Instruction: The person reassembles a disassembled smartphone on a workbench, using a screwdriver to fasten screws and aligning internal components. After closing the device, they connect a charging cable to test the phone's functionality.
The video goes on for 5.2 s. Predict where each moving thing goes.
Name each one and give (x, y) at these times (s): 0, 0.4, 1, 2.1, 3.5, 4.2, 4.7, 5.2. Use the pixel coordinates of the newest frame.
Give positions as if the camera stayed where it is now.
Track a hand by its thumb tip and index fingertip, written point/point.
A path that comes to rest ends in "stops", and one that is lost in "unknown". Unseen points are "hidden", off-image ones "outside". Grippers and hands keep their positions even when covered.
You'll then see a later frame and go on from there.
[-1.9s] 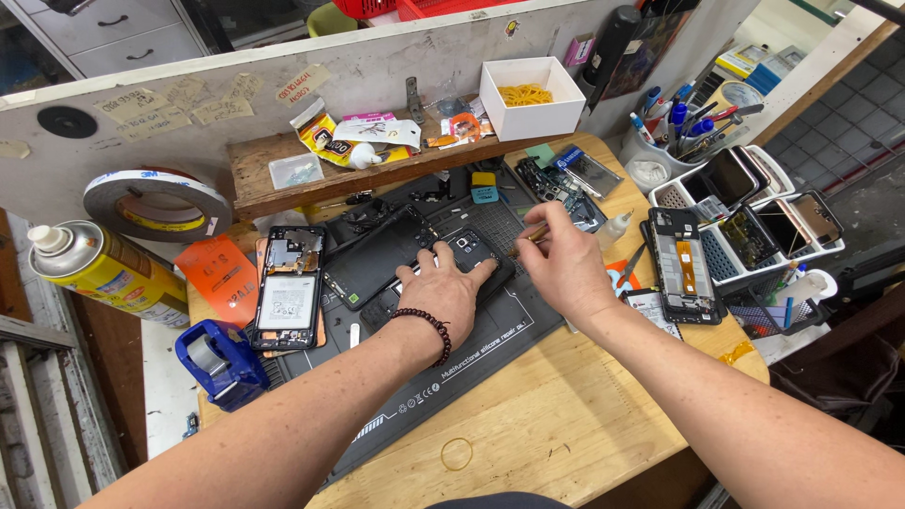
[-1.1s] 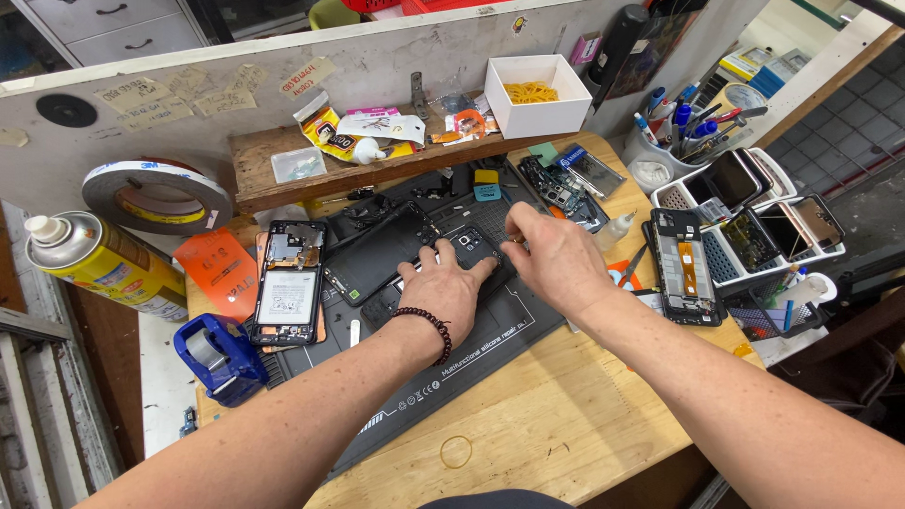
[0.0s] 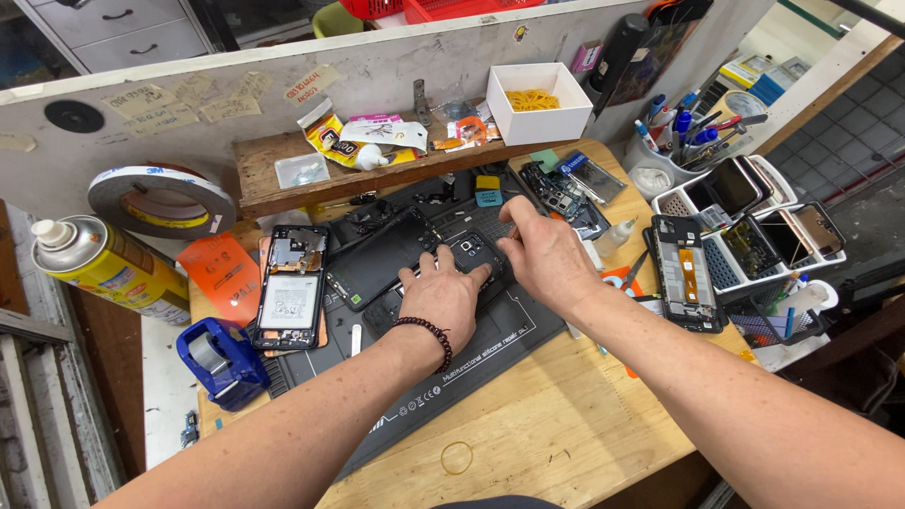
black phone back cover: (376, 259) (376, 259) (376, 259) (376, 259) (402, 241) (466, 268) (462, 272) (465, 257)
small gold screwdriver: (512, 235) (533, 231) (519, 259) (531, 283) stops
left hand: (457, 301)/(483, 269) (469, 304)/(464, 267) (471, 309)/(447, 256) (468, 301)/(441, 265) (398, 244)/(400, 243) (472, 311)/(456, 266) (470, 318)/(446, 266) (465, 275)/(436, 237)
right hand: (501, 243)/(506, 219) (517, 231)/(526, 211) (504, 264)/(511, 242) (536, 253)/(549, 200) (495, 229)/(496, 238) (503, 236)/(504, 225) (493, 250)/(502, 234) (494, 227)/(496, 233)

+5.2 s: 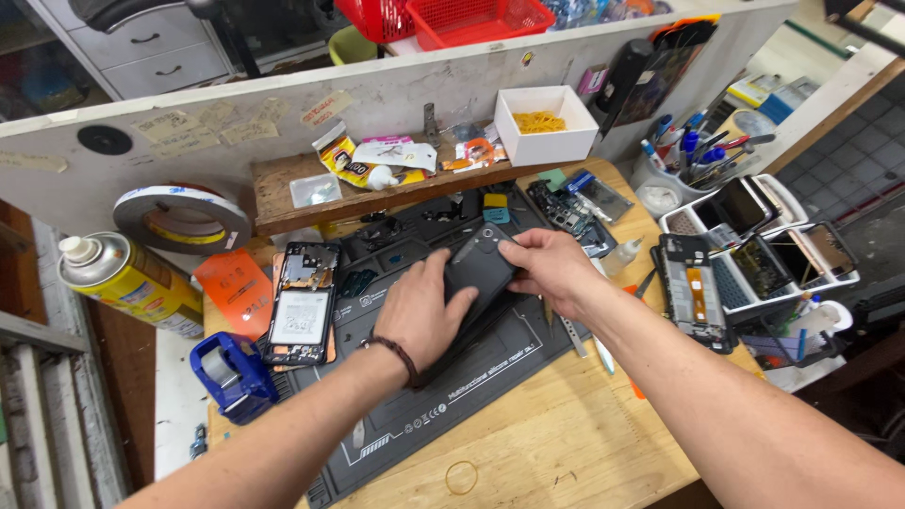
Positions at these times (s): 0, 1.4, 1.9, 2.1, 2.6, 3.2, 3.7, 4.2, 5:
black smartphone: (471, 280) (402, 332) outside outside outside outside outside outside outside
black phone back cover: (472, 274) (409, 317) outside outside outside outside outside hidden hidden
left hand: (472, 293)/(444, 255) (363, 345)/(387, 348) outside outside outside outside outside outside outside
right hand: (501, 245)/(503, 251) (442, 235)/(425, 245) outside outside outside outside outside outside outside

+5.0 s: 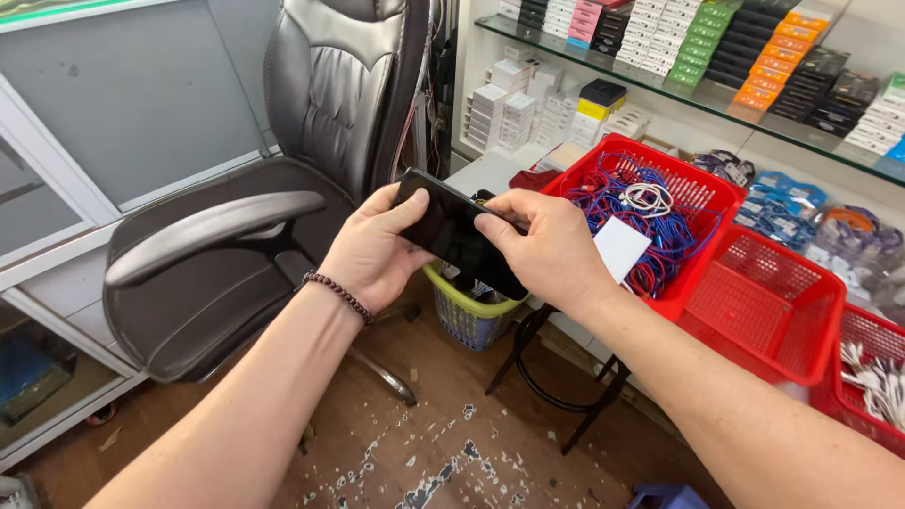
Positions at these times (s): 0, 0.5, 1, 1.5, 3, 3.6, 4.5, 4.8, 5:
black smartphone: (458, 235) (474, 159) (446, 126) (476, 116) (274, 268) (359, 180) (474, 71) (483, 58) (476, 59)
black leather office chair: (262, 233) (262, 233) (262, 233) (262, 233) (167, 306) (213, 221) hidden hidden hidden
left hand: (414, 191)/(423, 186) (448, 137)/(457, 130) (429, 98)/(438, 94) (454, 80)/(462, 81) (257, 302)/(202, 341) (362, 170)/(347, 203) (470, 65)/(471, 67) (479, 53)/(483, 58) (469, 52)/(474, 55)
right hand: (477, 221)/(477, 211) (481, 152)/(475, 139) (444, 109)/(442, 102) (479, 108)/(482, 112) (281, 256)/(276, 261) (355, 169)/(356, 180) (486, 75)/(486, 91) (486, 51)/(488, 67) (477, 51)/(481, 67)

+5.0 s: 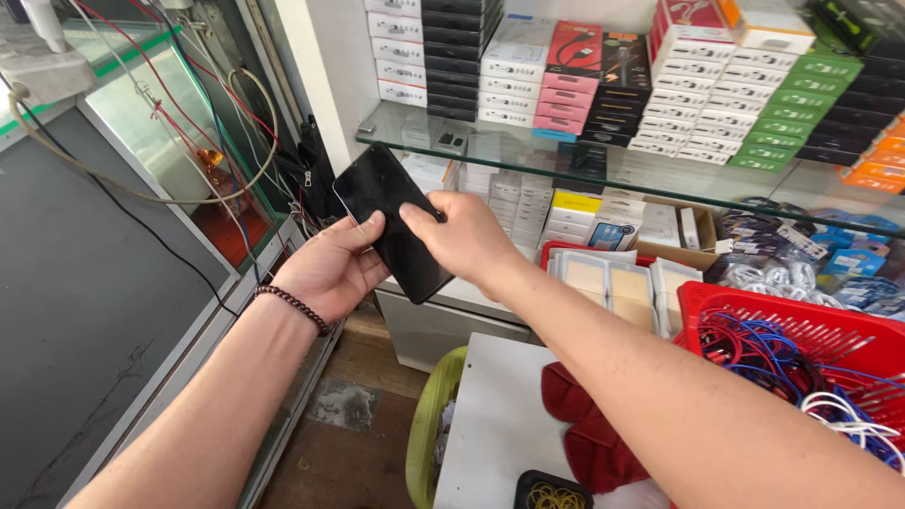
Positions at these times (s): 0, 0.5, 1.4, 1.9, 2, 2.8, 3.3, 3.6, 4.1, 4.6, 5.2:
black smartphone: (396, 223) (316, 211) (357, 221) (338, 205) (296, 209) (364, 175) (474, 171) (447, 163) (427, 178) (415, 172) (435, 178)
red charging cable: (191, 141) (191, 141) (268, 194) (268, 245) (245, 243) (255, 238) (299, 239) (238, 241) (229, 227) (232, 228) (256, 239)
left hand: (374, 213)/(385, 211) (278, 160)/(290, 185) (300, 211)/(316, 219) (311, 198)/(289, 234) (358, 183)/(362, 204) (362, 161)/(362, 196) (385, 167)/(392, 177) (376, 154)/(387, 156) (362, 160)/(369, 157) (365, 161)/(373, 162) (371, 173)/(378, 177)
right hand: (398, 214)/(412, 231) (307, 221)/(309, 222) (356, 217)/(336, 231) (330, 232)/(331, 231) (305, 249)/(306, 247) (361, 195)/(354, 194) (471, 181)/(469, 182) (461, 150)/(450, 152) (444, 168)/(428, 169) (430, 162)/(418, 164) (429, 167)/(420, 171)

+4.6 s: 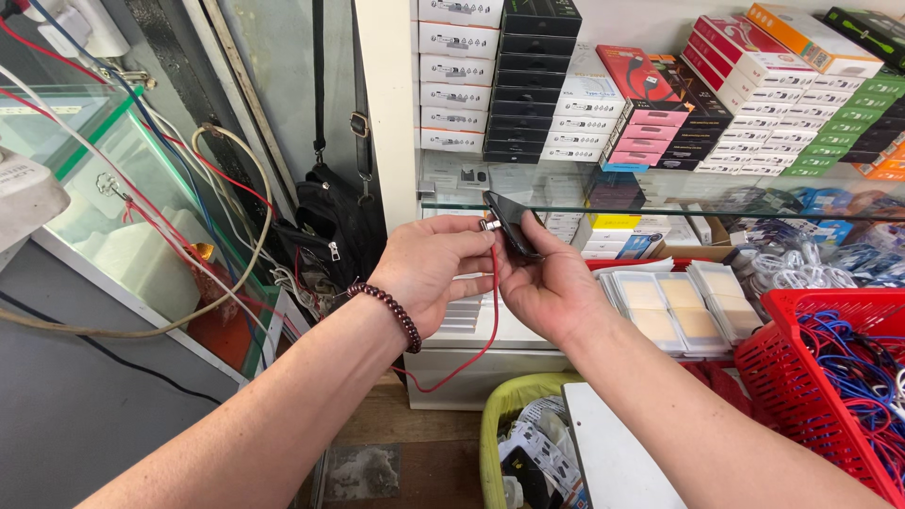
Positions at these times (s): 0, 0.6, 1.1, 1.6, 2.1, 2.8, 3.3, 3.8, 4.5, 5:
black smartphone: (512, 226) (542, 231) (554, 234) (557, 227) (535, 230) (549, 224) (562, 225) (560, 214) (483, 216) (471, 233)
red charging cable: (441, 382) (450, 382) (450, 400) (457, 380) (454, 389) (458, 386) (450, 376) (458, 397) (487, 392) (489, 390)
left hand: (490, 233)/(495, 231) (490, 243)/(489, 244) (492, 249)/(495, 253) (500, 240)/(505, 242) (514, 224)/(524, 227) (510, 227)/(511, 231) (503, 236)/(499, 237) (488, 258)/(480, 247) (469, 239)/(486, 235) (466, 215)/(479, 208)
right hand: (532, 214)/(511, 216) (536, 221)/(516, 224) (543, 229)/(523, 233) (549, 221)/(528, 228) (552, 221)/(533, 228) (552, 216)/(530, 221) (551, 218)/(526, 223) (523, 233)/(517, 231) (500, 282)/(503, 295) (504, 267)/(499, 260)

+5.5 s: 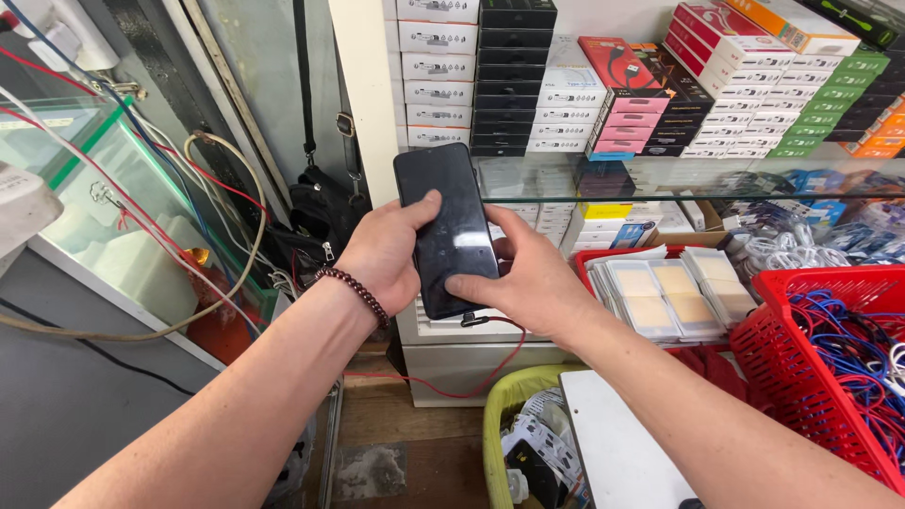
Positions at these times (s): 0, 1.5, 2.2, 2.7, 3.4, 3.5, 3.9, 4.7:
black smartphone: (447, 230) (478, 214) (477, 242) (474, 242) (476, 242) (481, 241) (489, 258) (508, 257)
red charging cable: (460, 397) (465, 374) (464, 396) (480, 403) (450, 367) (445, 356) (445, 384) (444, 362)
left hand: (434, 195)/(449, 197) (469, 293)/(472, 280) (464, 229)/(473, 231) (440, 197)/(455, 198) (462, 195)/(476, 185) (464, 199)/(475, 177) (480, 199)/(492, 190) (503, 212)/(508, 207)
right hand: (465, 271)/(471, 225) (509, 222)/(491, 242) (507, 234)/(487, 242) (503, 242)/(491, 225) (503, 194)/(496, 173) (505, 199)/(500, 178) (504, 208)/(498, 187) (520, 217)/(516, 196)

